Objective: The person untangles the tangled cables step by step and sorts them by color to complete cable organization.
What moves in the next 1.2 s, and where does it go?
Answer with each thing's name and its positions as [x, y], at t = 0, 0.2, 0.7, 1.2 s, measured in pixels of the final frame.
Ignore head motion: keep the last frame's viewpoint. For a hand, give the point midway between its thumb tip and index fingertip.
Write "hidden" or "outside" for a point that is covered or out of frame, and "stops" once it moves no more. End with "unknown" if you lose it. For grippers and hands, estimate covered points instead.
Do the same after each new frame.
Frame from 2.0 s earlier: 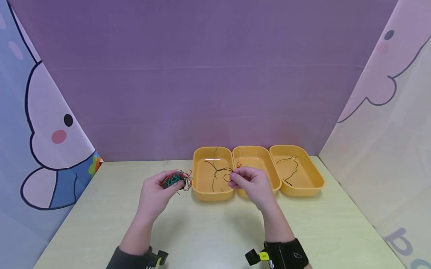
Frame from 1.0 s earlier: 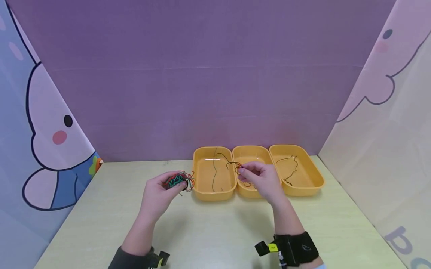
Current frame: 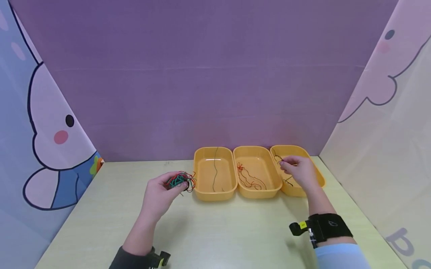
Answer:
thin black cable: [279, 158] [286, 158] [296, 164] [293, 177]
right hand: [275, 161] [284, 162] [292, 166] [291, 165]

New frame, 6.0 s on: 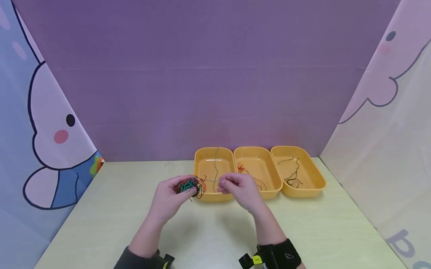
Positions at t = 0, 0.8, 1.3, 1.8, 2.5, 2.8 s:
tangled bundle of colored cables: [191, 186] [190, 186] [189, 183] [183, 181] [179, 180] [179, 180]
thin green cable: [211, 181] [213, 179] [214, 178] [217, 174] [218, 174] [223, 172]
left hand: [195, 181] [194, 181] [191, 179] [187, 177] [182, 175] [182, 175]
right hand: [217, 179] [223, 176] [225, 176] [234, 172] [244, 167] [250, 166]

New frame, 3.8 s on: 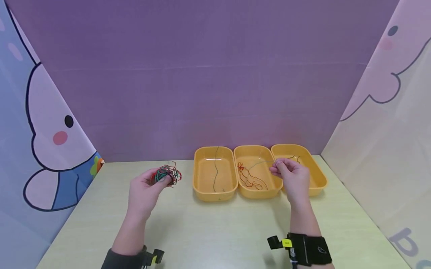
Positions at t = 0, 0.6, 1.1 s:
thin green cable: [248, 167] [243, 171] [236, 174]

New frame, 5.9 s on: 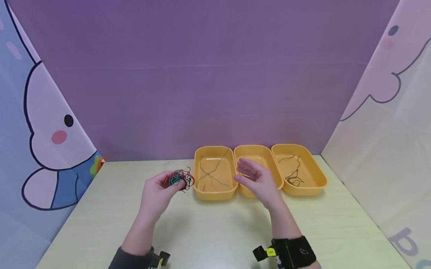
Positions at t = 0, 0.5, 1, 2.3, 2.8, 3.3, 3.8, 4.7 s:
tangled bundle of colored cables: [180, 179] [185, 183] [190, 184] [198, 189] [200, 192] [194, 188] [190, 185] [191, 183]
thin green cable: hidden hidden hidden hidden [211, 187] [212, 184] [213, 182] [216, 179]
left hand: [183, 175] [188, 178] [193, 180] [202, 185] [203, 188] [198, 184] [195, 182] [193, 181]
right hand: [234, 167] [223, 175] [210, 183] [211, 183] [211, 184] [216, 182] [220, 180] [226, 176]

